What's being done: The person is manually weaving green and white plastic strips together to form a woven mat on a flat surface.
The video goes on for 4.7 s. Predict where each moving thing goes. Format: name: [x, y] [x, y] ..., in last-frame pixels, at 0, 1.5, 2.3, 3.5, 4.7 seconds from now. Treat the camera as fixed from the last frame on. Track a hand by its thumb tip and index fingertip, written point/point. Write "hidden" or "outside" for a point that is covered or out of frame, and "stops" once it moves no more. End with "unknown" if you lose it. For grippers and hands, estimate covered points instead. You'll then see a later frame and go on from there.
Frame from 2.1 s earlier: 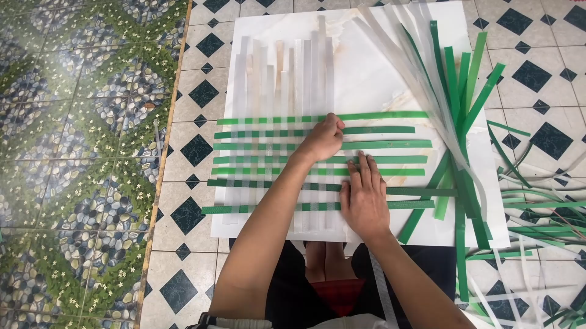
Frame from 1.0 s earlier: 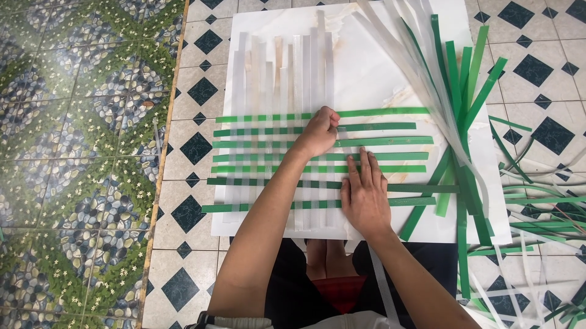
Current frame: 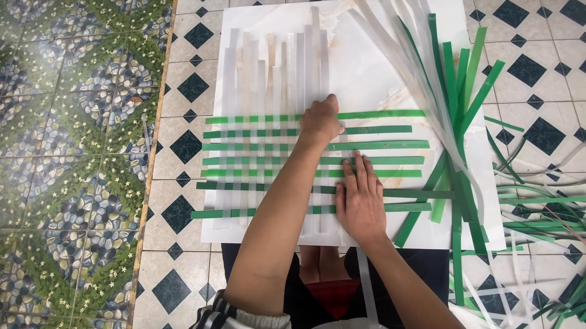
translucent white plastic strip: [361, 245] [356, 217] [357, 218] [353, 206] [346, 170]
left hand: [341, 127]/[335, 114] [332, 118]/[338, 114] [343, 120]/[337, 110] [348, 134]/[330, 101] [348, 142]/[335, 107]

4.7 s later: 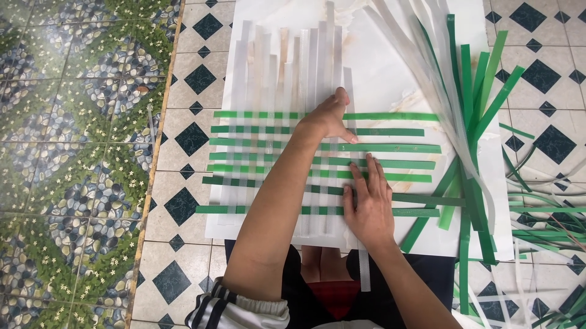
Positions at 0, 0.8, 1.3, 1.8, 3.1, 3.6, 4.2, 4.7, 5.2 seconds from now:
translucent white plastic strip: [355, 172] [354, 144] [354, 137] [354, 142] [353, 136] [351, 136] [348, 138] [345, 139] [343, 139]
left hand: [358, 143]/[347, 107] [357, 131]/[346, 106] [356, 131]/[345, 104] [356, 140]/[349, 92] [356, 126]/[351, 93] [354, 126]/[351, 93] [349, 126]/[348, 92] [354, 133]/[346, 95] [350, 132]/[345, 91]

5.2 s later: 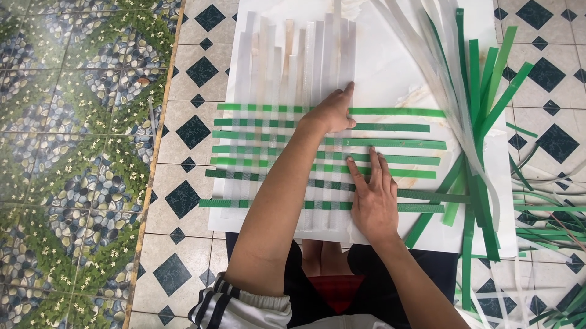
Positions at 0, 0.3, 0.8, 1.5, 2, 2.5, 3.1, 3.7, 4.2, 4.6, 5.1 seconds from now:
left hand: [354, 126]/[350, 84] [354, 125]/[351, 85] [354, 131]/[356, 107] [332, 200]/[335, 175] [329, 201]/[336, 175] [328, 199]/[335, 174] [329, 198]/[335, 173] [333, 203]/[334, 174] [334, 207]/[335, 177] [334, 205]/[337, 179] [255, 176]/[259, 144]
right hand: [361, 187]/[348, 160] [361, 187]/[348, 160] [359, 185]/[349, 160] [346, 196]/[346, 168] [335, 234]/[343, 168] [338, 234]/[342, 167] [338, 232]/[345, 165] [335, 233]/[345, 164] [336, 234]/[344, 164] [332, 233]/[342, 165] [316, 205]/[340, 163]

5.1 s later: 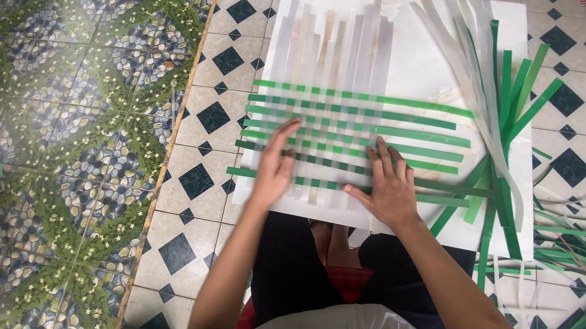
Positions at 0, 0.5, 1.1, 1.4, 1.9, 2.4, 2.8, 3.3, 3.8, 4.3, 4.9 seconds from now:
translucent white plastic strip: hidden hidden hidden hidden hidden hidden [484, 117] [485, 116] [429, 103] [395, 116] [388, 138]
left hand: [291, 150]/[301, 118] [282, 188]/[285, 152] [283, 173]/[286, 151] [285, 170]/[285, 150] [285, 173]/[288, 150] [348, 161]/[341, 136] [369, 164]/[360, 130] [370, 161]/[361, 125] [369, 162]/[360, 128] stops
right hand: [343, 188]/[370, 150] [345, 190]/[369, 151] [347, 186]/[368, 149] [347, 184]/[369, 150] [353, 182]/[370, 152] [352, 181]/[368, 152] [370, 181]/[367, 163] [494, 157]/[504, 161] [419, 155]/[436, 134] [391, 168]/[395, 146] [392, 185]/[395, 169]

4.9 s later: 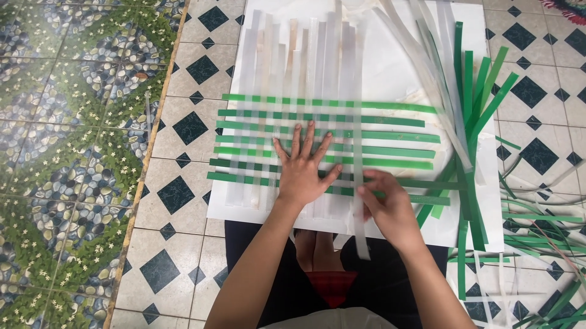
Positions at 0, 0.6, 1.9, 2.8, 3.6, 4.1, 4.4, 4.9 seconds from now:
translucent white plastic strip: [358, 142] [358, 267] [416, 261] [382, 273] [388, 267] stops
left hand: [342, 168]/[332, 136] [305, 182]/[328, 179] [353, 185]/[355, 172] [350, 186]/[356, 165] [351, 189]/[362, 167] [352, 189]/[354, 163] [351, 165]/[362, 142] [353, 157]/[365, 144]
right hand: [364, 188]/[368, 172] outside/[437, 314] [391, 242]/[386, 209] [373, 224]/[376, 195] [357, 194]/[366, 179] [365, 180]/[364, 160] [369, 182]/[366, 160] [370, 179]/[369, 160]

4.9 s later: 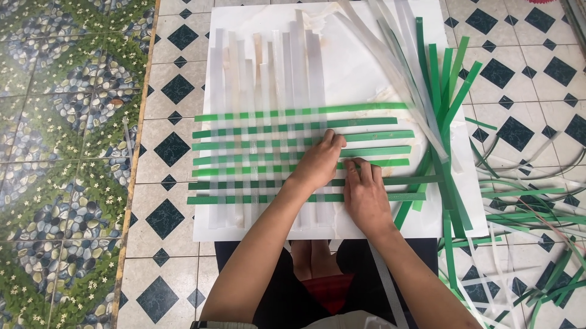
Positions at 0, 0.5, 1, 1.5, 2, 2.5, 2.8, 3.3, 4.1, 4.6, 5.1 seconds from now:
translucent white plastic strip: [379, 263] [383, 265] [385, 265] [385, 265] [385, 263] [384, 262] [384, 263] [383, 263] [381, 258] [375, 249] [370, 241]
left hand: [332, 161]/[342, 148] [335, 161]/[343, 149] [340, 162]/[343, 151] [340, 158]/[344, 151] [348, 147]/[345, 149] [344, 150]/[345, 149] [339, 148]/[343, 146] [342, 157]/[342, 148] [349, 135]/[343, 142] [326, 135]/[329, 128] [337, 137]/[338, 117]

